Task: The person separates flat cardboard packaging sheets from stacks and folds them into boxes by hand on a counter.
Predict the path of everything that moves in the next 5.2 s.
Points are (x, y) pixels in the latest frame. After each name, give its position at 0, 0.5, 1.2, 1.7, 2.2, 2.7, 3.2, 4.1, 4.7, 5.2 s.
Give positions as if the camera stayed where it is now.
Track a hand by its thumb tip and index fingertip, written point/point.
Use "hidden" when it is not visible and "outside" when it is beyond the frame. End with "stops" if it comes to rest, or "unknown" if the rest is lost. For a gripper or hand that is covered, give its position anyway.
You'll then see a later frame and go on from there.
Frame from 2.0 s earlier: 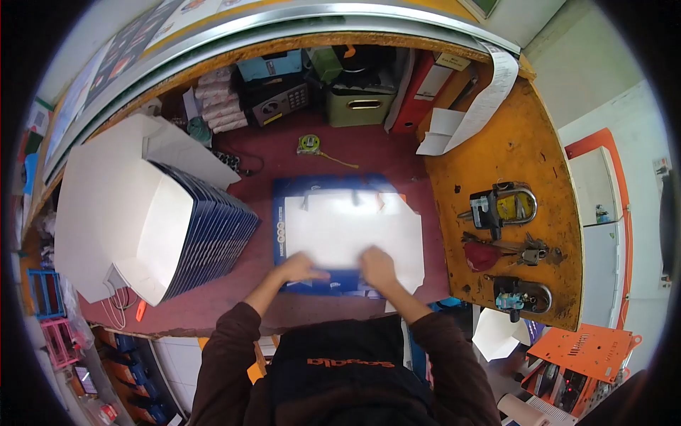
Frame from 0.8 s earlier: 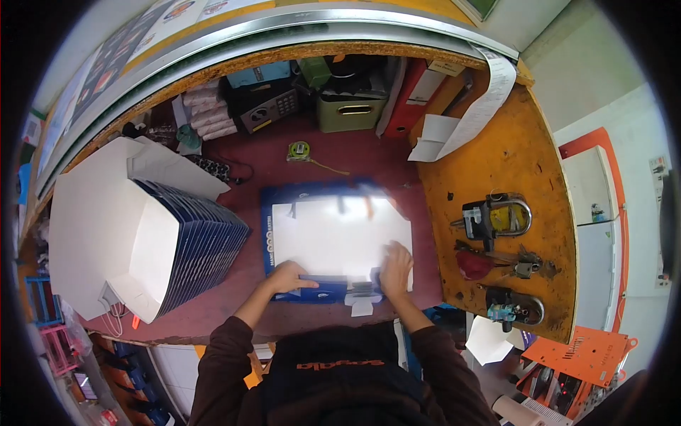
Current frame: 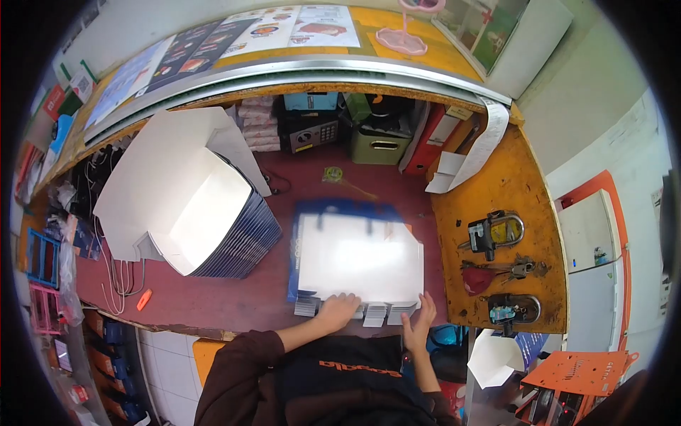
bundle of flat blue-and-white box sheets: (360, 264) (368, 272) (355, 274) (350, 219) (346, 262) (348, 248) stops
stack of nested folded boxes: (191, 202) (191, 202) (191, 202) (191, 202) (191, 202) (191, 202) (191, 202) (188, 190) (181, 205) (167, 221)
left hand: (355, 312)/(354, 297) (305, 293)/(306, 282) (289, 265)/(294, 253) (309, 260)/(279, 247) (338, 324)/(337, 300) (342, 289)/(336, 281) (348, 263)/(348, 242) (214, 230)/(208, 228) (209, 255)/(203, 253) (191, 274)/(182, 273)
right hand: (396, 318)/(418, 296) (402, 293)/(411, 268) (376, 305)/(388, 294) (397, 272)/(400, 266) (359, 305)/(366, 294) (357, 273)/(362, 257) (365, 266)/(368, 248) (367, 270)/(369, 260) stops

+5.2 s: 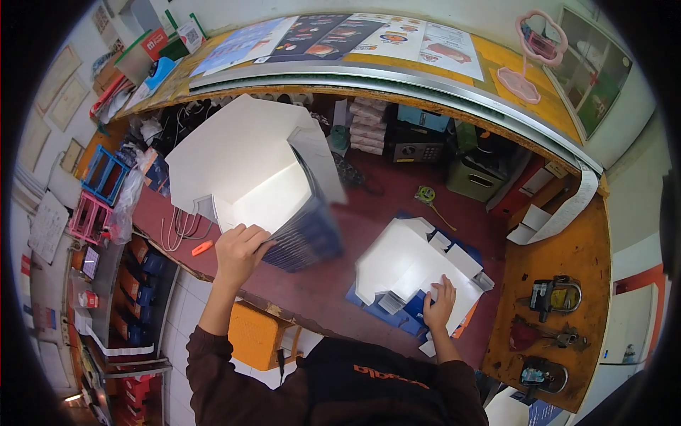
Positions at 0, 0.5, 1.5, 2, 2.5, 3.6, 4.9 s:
bundle of flat blue-and-white box sheets: (417, 272) (417, 272) (429, 269) (426, 275) (427, 273) (425, 275) (461, 267)
left hand: (272, 243)/(265, 239) (277, 234)/(269, 225) (424, 287)/(432, 264) (381, 315)/(388, 289) (403, 272)/(404, 258) (425, 313)/(419, 307) (432, 282)/(433, 273)
right hand: (431, 294)/(435, 286) (431, 294)/(435, 287) (431, 292)/(441, 278) (431, 296)/(432, 306) (433, 294)/(440, 284) (443, 313)/(451, 310) (454, 325)/(486, 301)

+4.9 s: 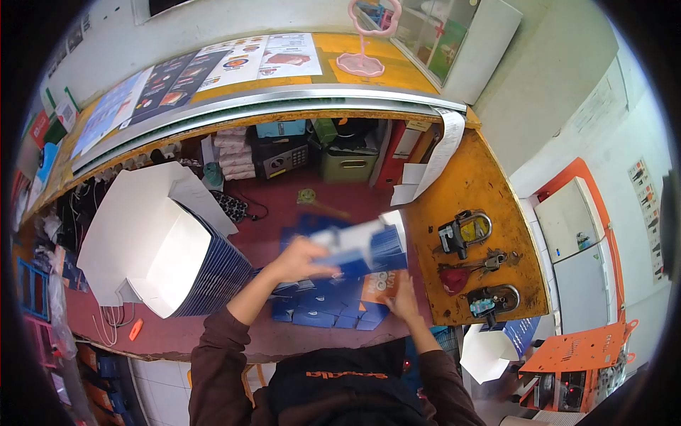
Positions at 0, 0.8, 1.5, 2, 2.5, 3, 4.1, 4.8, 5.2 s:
bundle of flat blue-and-white box sheets: (360, 247) (346, 245) (350, 252) (338, 268) (337, 265) (336, 281) (340, 269) (346, 252) (345, 252)
left hand: (332, 270)/(330, 263) (301, 252)/(301, 214) (313, 276)/(311, 274) (327, 318)/(312, 314) (345, 322)/(338, 309) (335, 300)/(324, 306) (306, 280)/(292, 279) (312, 282)/(309, 245) (314, 262)/(304, 255)
right hand: (383, 299)/(401, 265) (395, 268)/(410, 256) (395, 286)/(398, 282) (345, 314)/(358, 315) (354, 304)/(348, 296) (374, 315)/(371, 301) (374, 298)/(388, 284) (384, 284)/(385, 283) (382, 275)/(386, 271)

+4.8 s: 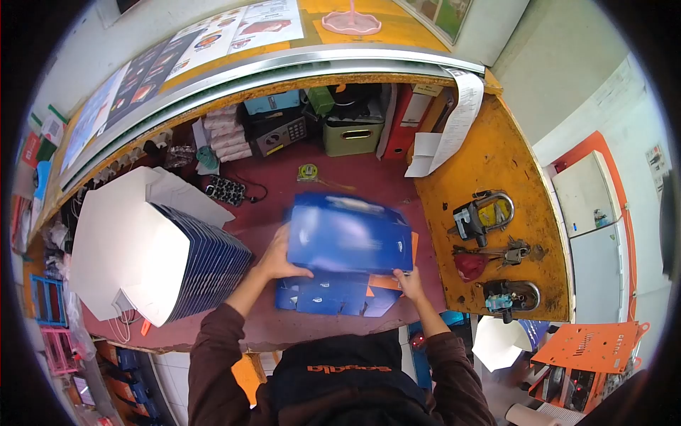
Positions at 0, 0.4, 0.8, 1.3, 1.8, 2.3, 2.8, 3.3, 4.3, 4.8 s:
bundle of flat blue-and-white box sheets: (349, 236) (349, 235) (343, 251) (363, 226) (344, 268) (342, 264) (344, 260) (342, 263) (342, 265) (340, 276)
left hand: (312, 273)/(307, 232) (315, 249)/(305, 240) (310, 255)/(288, 248) (300, 229)/(293, 219) (295, 275)/(295, 273) (317, 241)/(313, 212) (334, 237)/(328, 210) (334, 220)/(329, 216) (334, 235)/(330, 220) (328, 266)/(327, 258)
right hand: (393, 270)/(394, 266) (390, 260)/(396, 254) (378, 266)/(399, 257) (398, 295)/(403, 291) (398, 277)/(407, 265) (368, 232)/(368, 210) (353, 230)/(354, 209) (352, 240)/(348, 227) (345, 238)/(347, 229) (359, 257)/(359, 259)

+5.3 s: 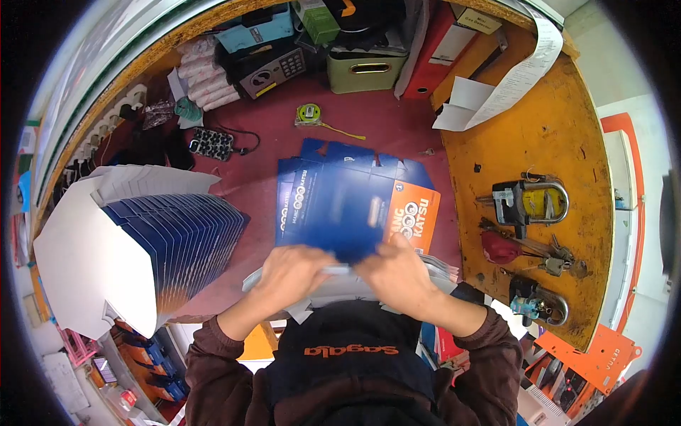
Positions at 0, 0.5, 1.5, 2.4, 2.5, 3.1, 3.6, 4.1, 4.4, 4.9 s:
bundle of flat blue-and-white box sheets: (347, 283) (353, 297) (347, 303) (346, 235) (346, 243) (294, 394) stops
blue-and-orange cardboard box: hidden hidden hidden hidden hidden (331, 296) (388, 345) (457, 357) (390, 310) (425, 358)
left hand: (333, 274)/(332, 262) (347, 278)/(337, 264) (345, 254)/(336, 241) (339, 281)/(347, 244) (338, 274)/(339, 255) (330, 307)/(328, 279) (386, 343)/(391, 319) (345, 354)/(359, 297) (287, 280)/(315, 261) (305, 320)/(351, 348)
right hand: (371, 273)/(369, 271) (373, 273)/(373, 272) (365, 253)/(366, 251) (403, 250)/(433, 226) (401, 265)/(429, 240) (418, 314)/(406, 294) (439, 358)/(442, 355) (379, 362)/(418, 337) (449, 315)/(437, 295) (441, 337)/(443, 299)

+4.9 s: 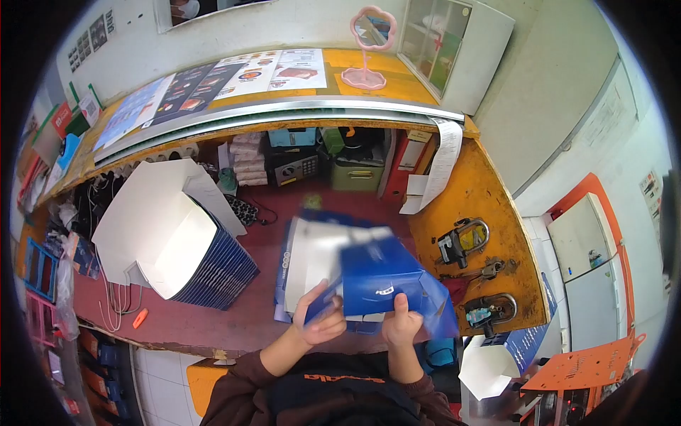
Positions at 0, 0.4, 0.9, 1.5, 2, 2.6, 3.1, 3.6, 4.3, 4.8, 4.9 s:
blue-and-orange cardboard box: (385, 282) (358, 242) (349, 252) (369, 265) (373, 235) (364, 196) stops
blue-and-orange cardboard box: hidden hidden hidden hidden hidden (350, 260) (330, 261) (332, 280) (405, 275) (358, 295) (355, 267)
left hand: (312, 280)/(340, 292) (340, 287)/(338, 271) (338, 284)/(342, 272) (337, 274)/(344, 278) (346, 307)/(338, 306) (316, 289)/(313, 288) (323, 293)/(323, 276) (351, 297)/(344, 277) (344, 286)/(349, 284) (305, 277)/(316, 264) (313, 286)/(331, 279)
right hand: (399, 294)/(398, 277) (430, 286)/(419, 272) (383, 277)/(388, 270) (379, 275)/(389, 260) (343, 241)/(350, 238) (346, 349)/(336, 347) (401, 302)/(399, 293) (398, 302)/(401, 304) (356, 316)/(381, 296) (424, 293)/(407, 289) (410, 291)/(400, 283)

